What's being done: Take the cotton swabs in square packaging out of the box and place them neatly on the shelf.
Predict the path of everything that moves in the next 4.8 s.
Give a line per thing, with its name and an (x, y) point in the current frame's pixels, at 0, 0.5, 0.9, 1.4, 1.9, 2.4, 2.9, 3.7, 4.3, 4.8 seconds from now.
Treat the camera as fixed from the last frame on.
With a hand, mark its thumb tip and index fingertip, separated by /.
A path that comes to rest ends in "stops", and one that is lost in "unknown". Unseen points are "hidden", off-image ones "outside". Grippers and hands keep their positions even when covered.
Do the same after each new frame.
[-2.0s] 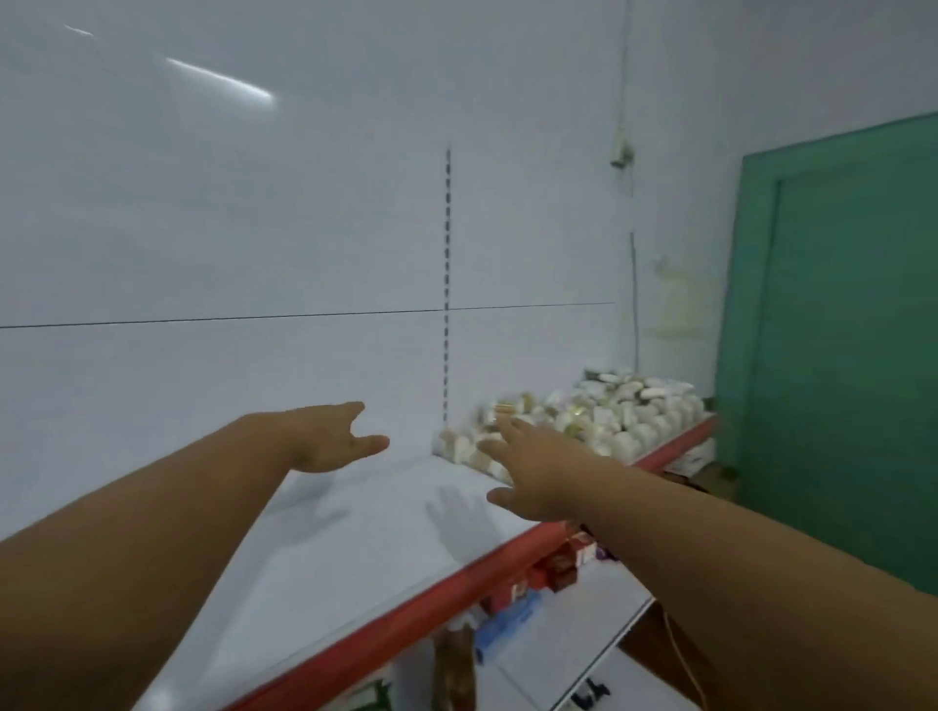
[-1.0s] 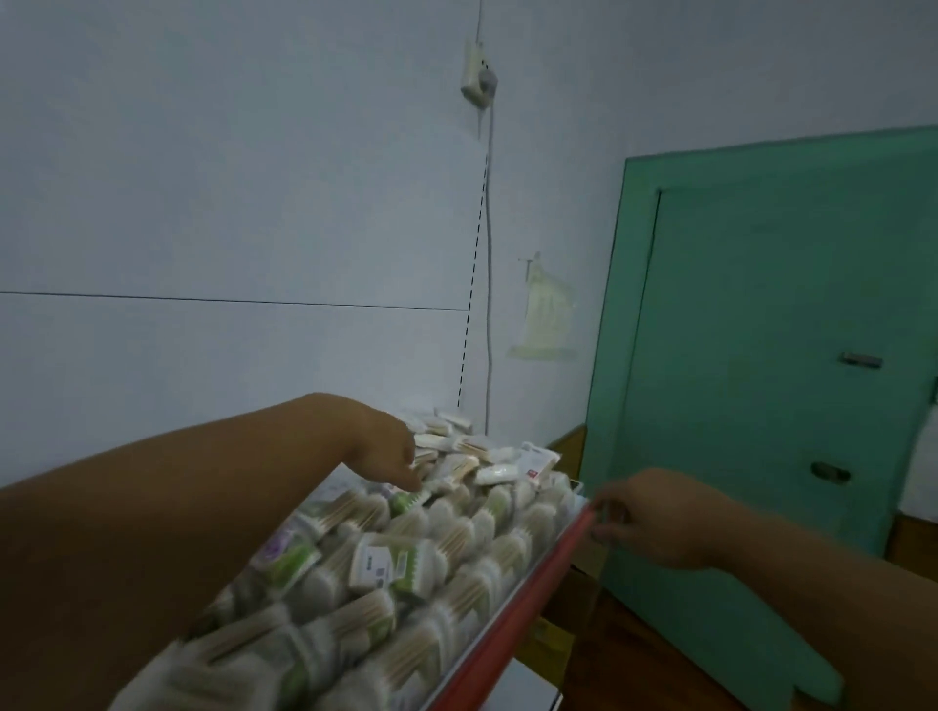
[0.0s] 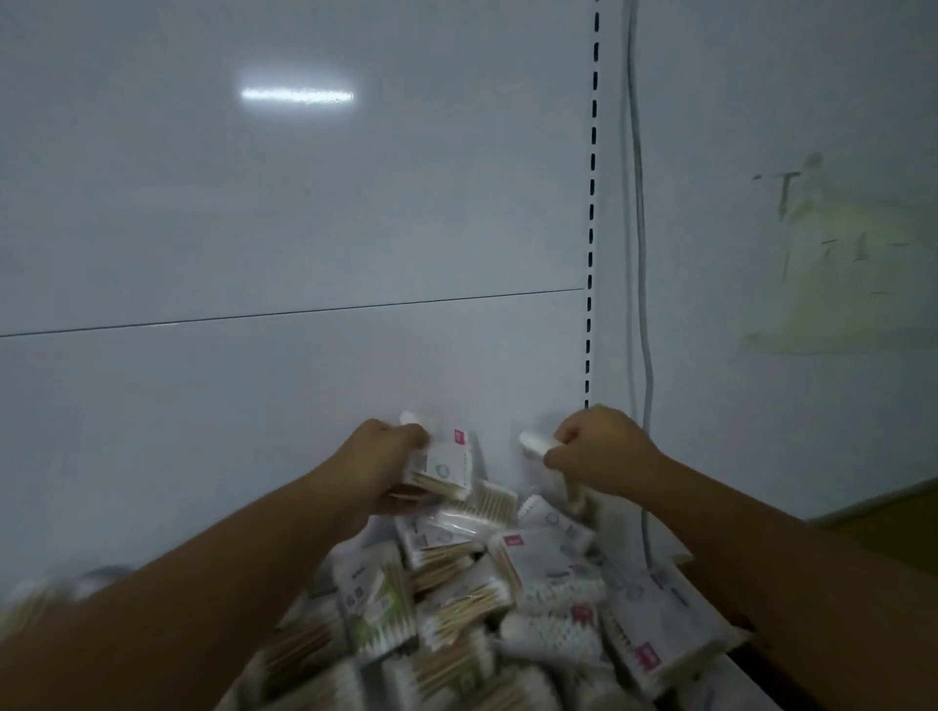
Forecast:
square cotton swab pack: (440, 459) (372, 432) (258, 446) hidden hidden hidden hidden hidden hidden hidden
square cotton swab pack: (548, 456) (431, 456) (338, 473) hidden hidden hidden hidden hidden hidden hidden
square cotton swab pack: (545, 567) (545, 567) (535, 516) hidden hidden hidden hidden hidden hidden hidden
left hand: (428, 441)/(426, 451) (416, 453)/(423, 452) (314, 468)/(322, 466) unknown
right hand: (551, 457)/(557, 465) (482, 476)/(483, 430) (515, 561)/(512, 490) unknown

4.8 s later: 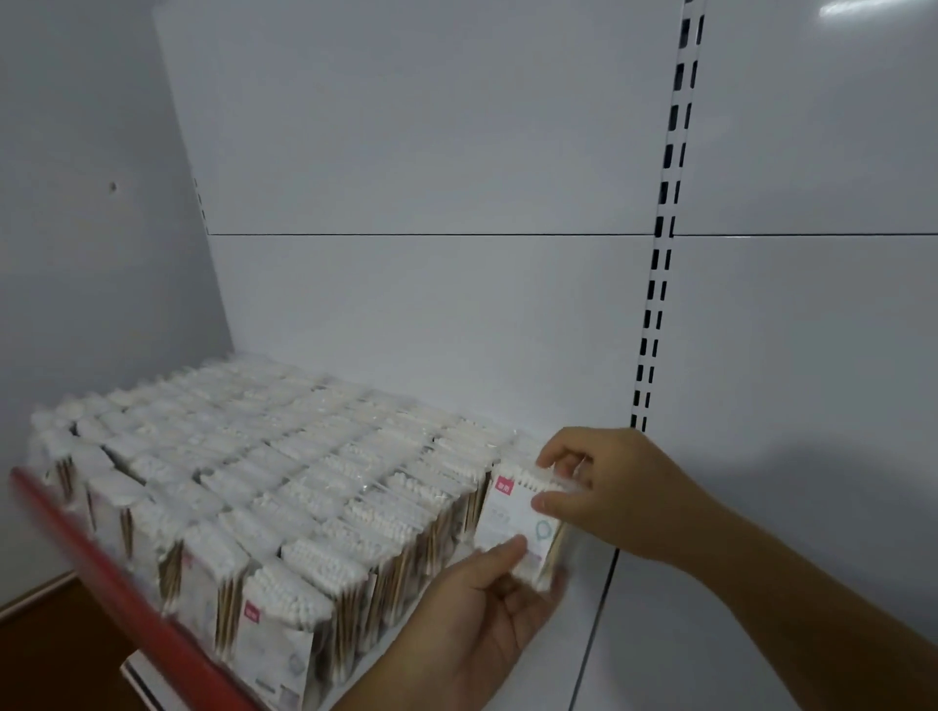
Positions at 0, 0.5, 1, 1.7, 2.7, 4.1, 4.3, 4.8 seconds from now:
square cotton swab pack: (520, 520) (506, 505) (502, 514) stops
square cotton swab pack: (542, 474) (515, 475) (515, 475) hidden hidden hidden hidden hidden
left hand: (549, 565)/(567, 544) (527, 552)/(510, 542) (580, 555)/(582, 501) unknown
right hand: (531, 500)/(535, 465) (518, 513)/(526, 489) (615, 524)/(613, 480) unknown

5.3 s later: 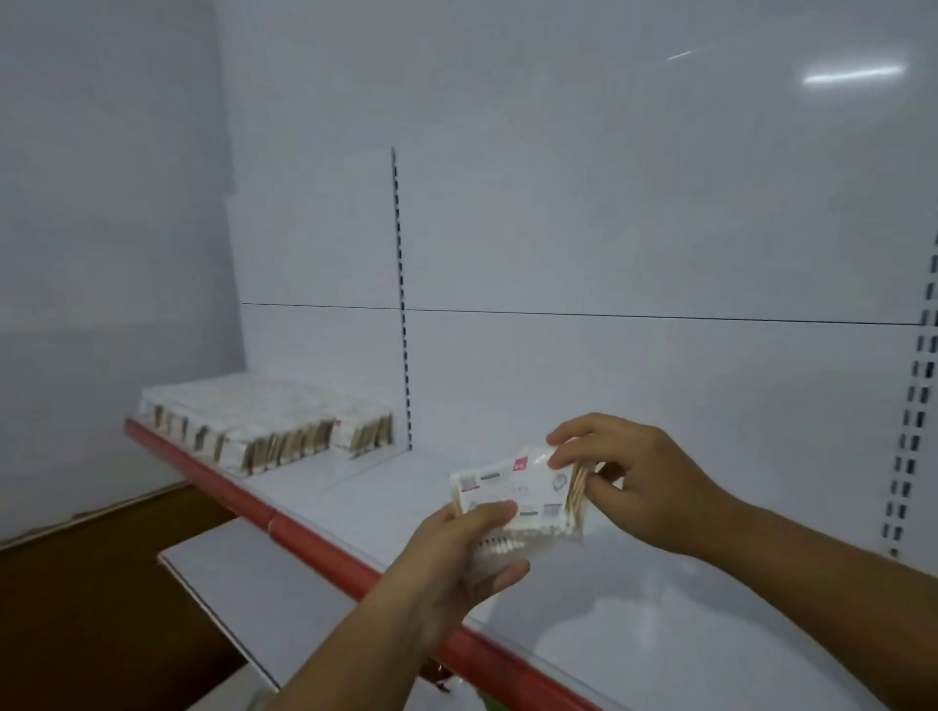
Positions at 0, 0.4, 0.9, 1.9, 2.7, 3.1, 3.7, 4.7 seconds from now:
square cotton swab pack: (484, 498) (328, 444) (260, 442) (280, 432) (282, 434) (287, 435) (298, 427) (301, 433)
square cotton swab pack: (503, 547) (340, 479) (291, 442) (332, 412) (306, 418) (332, 417) (308, 399) hidden
square cotton swab pack: (542, 491) (382, 453) (339, 434) hidden hidden hidden hidden hidden
left hand: (522, 521)/(514, 508) (339, 437)/(350, 444) (253, 420)/(282, 433) (272, 420)/(305, 423) (281, 420)/(314, 430) (279, 423)/(303, 431) (292, 433)/(315, 429) (300, 444)/(307, 439)
right hand: (587, 475)/(548, 476) (390, 453)/(392, 424) (335, 436)/(340, 422) (339, 406)/(341, 396) (295, 414)/(313, 423) (333, 417)/(327, 398) (306, 382)/(319, 391) (307, 435)/(317, 429)

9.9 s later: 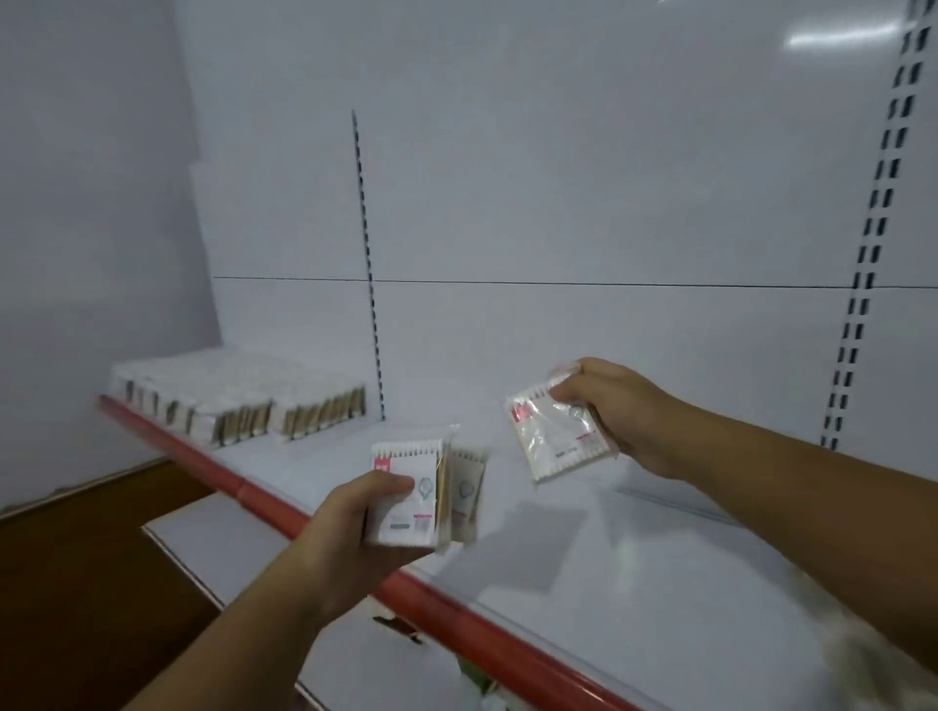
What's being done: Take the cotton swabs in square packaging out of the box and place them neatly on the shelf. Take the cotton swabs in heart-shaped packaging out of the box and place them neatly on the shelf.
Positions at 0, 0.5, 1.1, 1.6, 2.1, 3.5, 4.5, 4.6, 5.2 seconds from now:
square cotton swab pack: (406, 493) (252, 444) (205, 405) (256, 421) (250, 406) hidden hidden hidden hidden
square cotton swab pack: (466, 493) (291, 437) (230, 407) (264, 405) (254, 398) hidden hidden hidden hidden
square cotton swab pack: (560, 430) (339, 438) (264, 433) (262, 406) (227, 412) hidden hidden hidden hidden
left hand: (419, 506)/(449, 477) (260, 451)/(285, 434) (217, 408)/(220, 398) (252, 428)/(252, 405) (220, 427)/(228, 405) (381, 394)/(404, 376) outside outside outside
right hand: (553, 393)/(545, 389) (341, 423)/(317, 418) (273, 422)/(265, 406) (295, 405)/(285, 395) (242, 417)/(261, 413) (436, 415)/(456, 381) outside outside outside

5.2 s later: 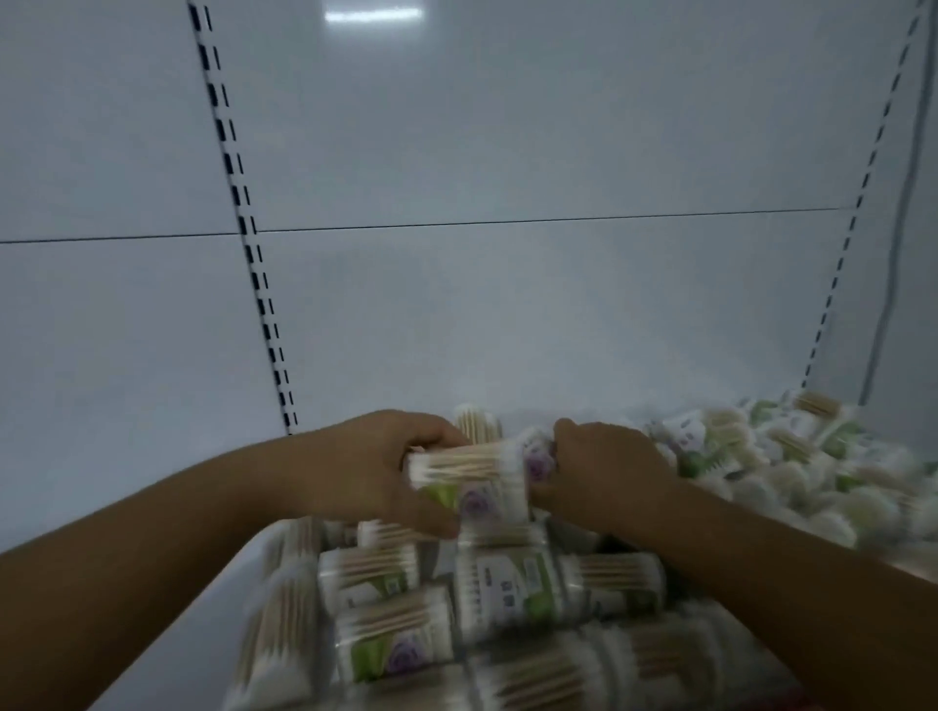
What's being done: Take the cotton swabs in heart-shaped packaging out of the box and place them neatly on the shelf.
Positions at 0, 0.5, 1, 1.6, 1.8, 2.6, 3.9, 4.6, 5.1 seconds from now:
heart-shaped cotton swab box: (469, 481) (358, 398) (164, 471) outside outside outside outside outside outside
heart-shaped cotton swab box: (535, 454) (469, 404) (266, 490) outside outside outside outside outside outside
heart-shaped cotton swab box: hidden (429, 512) (402, 512) outside outside outside outside outside outside
left hand: (464, 535)/(482, 466) (328, 386)/(407, 400) (81, 472)/(233, 446) outside outside outside outside outside outside
right hand: (515, 467)/(553, 455) (425, 422)/(458, 353) (385, 548)/(375, 476) outside outside outside outside outside outside

